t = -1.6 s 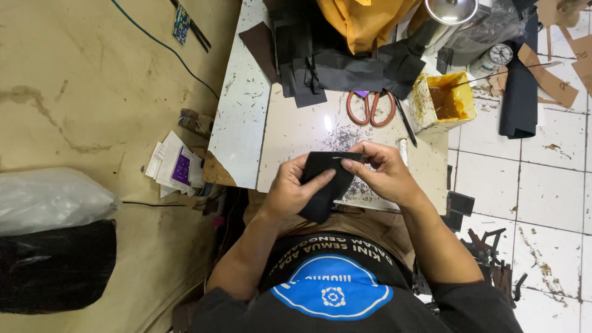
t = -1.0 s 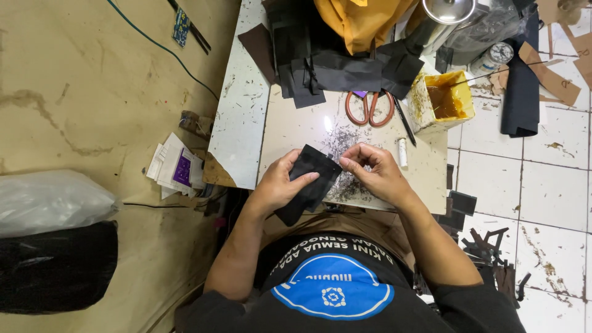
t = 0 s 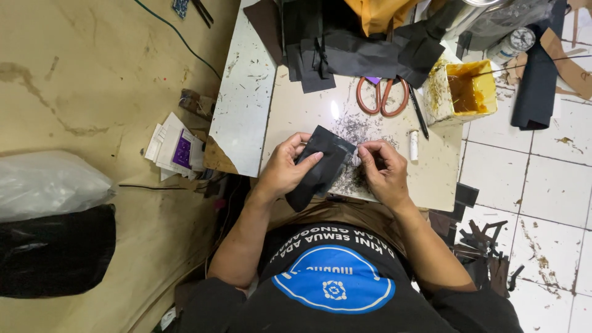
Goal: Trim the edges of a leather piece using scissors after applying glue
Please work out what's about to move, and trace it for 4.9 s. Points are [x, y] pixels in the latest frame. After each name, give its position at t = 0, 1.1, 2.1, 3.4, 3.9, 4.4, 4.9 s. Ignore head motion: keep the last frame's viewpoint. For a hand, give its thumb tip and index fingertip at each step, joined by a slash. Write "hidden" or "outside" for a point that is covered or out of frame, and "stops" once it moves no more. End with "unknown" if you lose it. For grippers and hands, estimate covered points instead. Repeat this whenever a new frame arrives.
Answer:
small white stick-shaped lighter: [413, 145] [413, 145] [410, 145] [478, 87] [427, 141] [355, 132] [350, 134]
right hand: [361, 147]/[358, 149] [359, 150]/[360, 140] [396, 152]/[413, 138] [477, 83]/[476, 72] [434, 138]/[425, 123] [356, 130]/[352, 119] [348, 132]/[345, 121]

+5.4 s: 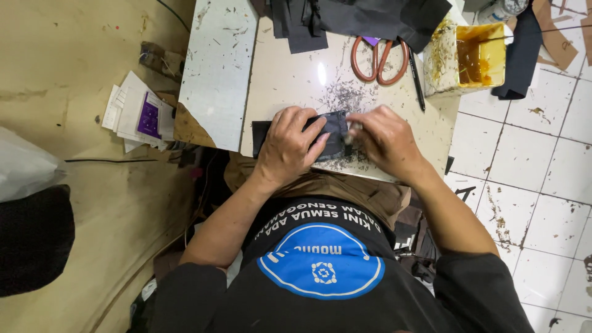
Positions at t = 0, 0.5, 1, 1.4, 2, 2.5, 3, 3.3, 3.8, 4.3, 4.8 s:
black leather piece: [312, 137] [312, 137] [316, 140] [326, 153] [331, 139] [326, 139] [327, 138] [327, 139] [315, 129] [316, 136] [318, 138]
small white stick-shaped lighter: [353, 132] [353, 146] [367, 153] [454, 115] [416, 114] [366, 102] [351, 122] [365, 137] [316, 104] [300, 93] [303, 123]
left hand: [326, 133]/[323, 120] [327, 134]/[324, 120] [327, 137]/[325, 111] [333, 140]/[327, 128] [325, 116]/[312, 84] [331, 133]/[322, 89] [330, 134]/[320, 91] [329, 135]/[320, 91] [285, 93]/[292, 62] [282, 91]/[286, 61] [284, 99]/[296, 71]
right hand: [353, 130]/[347, 121] [351, 144]/[347, 132] [364, 153]/[361, 144] [460, 117]/[464, 114] [414, 113]/[422, 100] [365, 102]/[367, 93] [353, 122]/[350, 114] [365, 142]/[362, 130] [319, 104]/[316, 95] [304, 95]/[302, 88] [306, 123]/[304, 119]

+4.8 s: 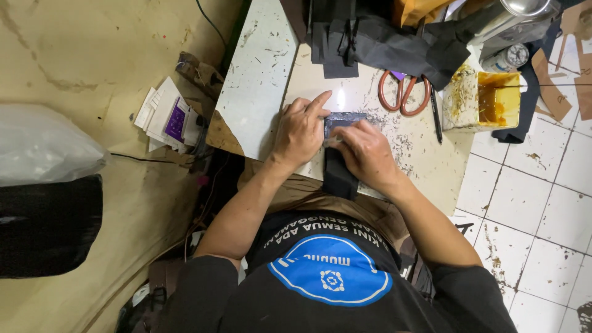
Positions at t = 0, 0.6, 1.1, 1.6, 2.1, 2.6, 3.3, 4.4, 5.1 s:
small white stick-shaped lighter: [333, 142] [416, 135] [426, 141] [423, 140] stops
left hand: [314, 119]/[329, 94] [330, 128]/[339, 103] [327, 139]/[333, 108] [323, 160]/[348, 136] [335, 187]/[348, 166] [339, 177]/[346, 175] [329, 168]/[324, 165] [319, 155]/[313, 161] [319, 155]/[312, 162]
right hand: [335, 142]/[333, 138] [420, 140]/[428, 133] [428, 146]/[436, 145] [422, 146]/[427, 145] [364, 178]/[365, 158] [360, 194]/[354, 166] [352, 171]/[354, 168] [343, 150]/[344, 147] [344, 150]/[341, 143]

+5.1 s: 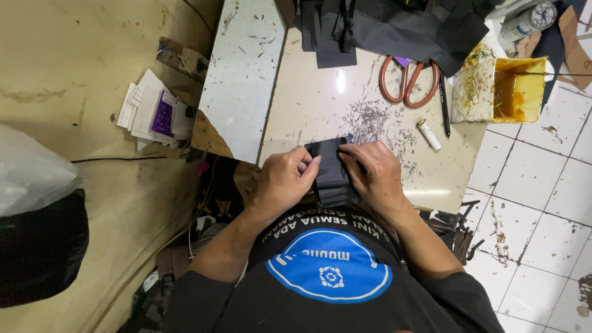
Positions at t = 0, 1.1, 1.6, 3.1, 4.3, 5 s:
black leather piece: [330, 170] [331, 171] [332, 170] [346, 152] [356, 154] [355, 167]
left hand: [316, 160]/[309, 166] [316, 160]/[308, 167] [317, 160]/[309, 165] [326, 150]/[322, 152] [343, 155]/[337, 154] [324, 162]/[323, 153]
right hand: [343, 155]/[340, 148] [343, 155]/[340, 149] [343, 153]/[340, 148] [368, 146]/[371, 139] [396, 149]/[378, 129] [391, 182]/[379, 172]

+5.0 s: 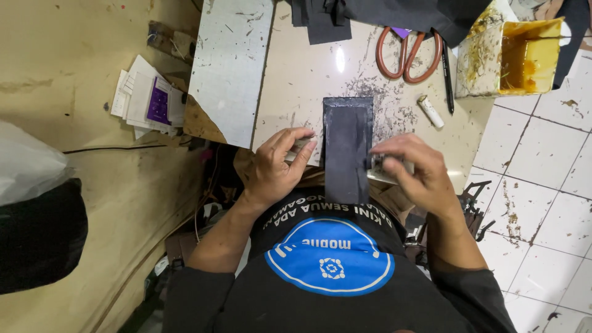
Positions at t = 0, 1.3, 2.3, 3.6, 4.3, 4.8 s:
black leather piece: [347, 148] [359, 164] [327, 195] [341, 162] [351, 163] [354, 164]
left hand: [314, 143]/[313, 133] [346, 164]/[352, 154] [323, 179]/[322, 170] [341, 147]/[349, 130] [356, 158]/[362, 151] [365, 173]/[368, 164]
right hand: [384, 162]/[372, 152] [371, 160]/[390, 130] [357, 179]/[371, 147] [358, 165]/[366, 146] [374, 135]/[392, 105] [371, 133]/[386, 102]

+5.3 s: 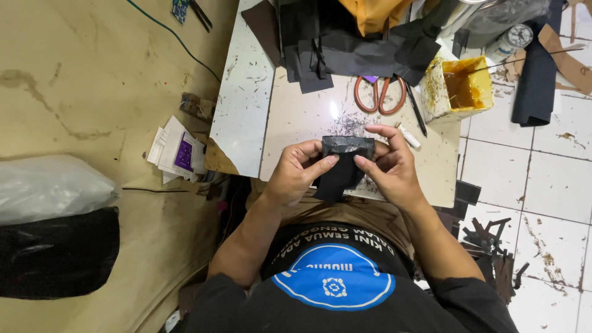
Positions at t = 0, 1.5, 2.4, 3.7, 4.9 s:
black leather piece: [343, 165] [346, 175] [302, 162] [305, 165] [303, 156]
small white stick-shaped lighter: [409, 136] [409, 136] [409, 136] [400, 130] [381, 84]
left hand: [340, 157]/[343, 153] [349, 175]/[346, 160] [308, 152]/[309, 144] [306, 148]/[308, 142] [303, 146]/[301, 140]
right hand: [355, 161]/[367, 127] [369, 153]/[381, 127] [347, 137]/[356, 113] [394, 140]/[399, 123] [375, 92]/[385, 79]

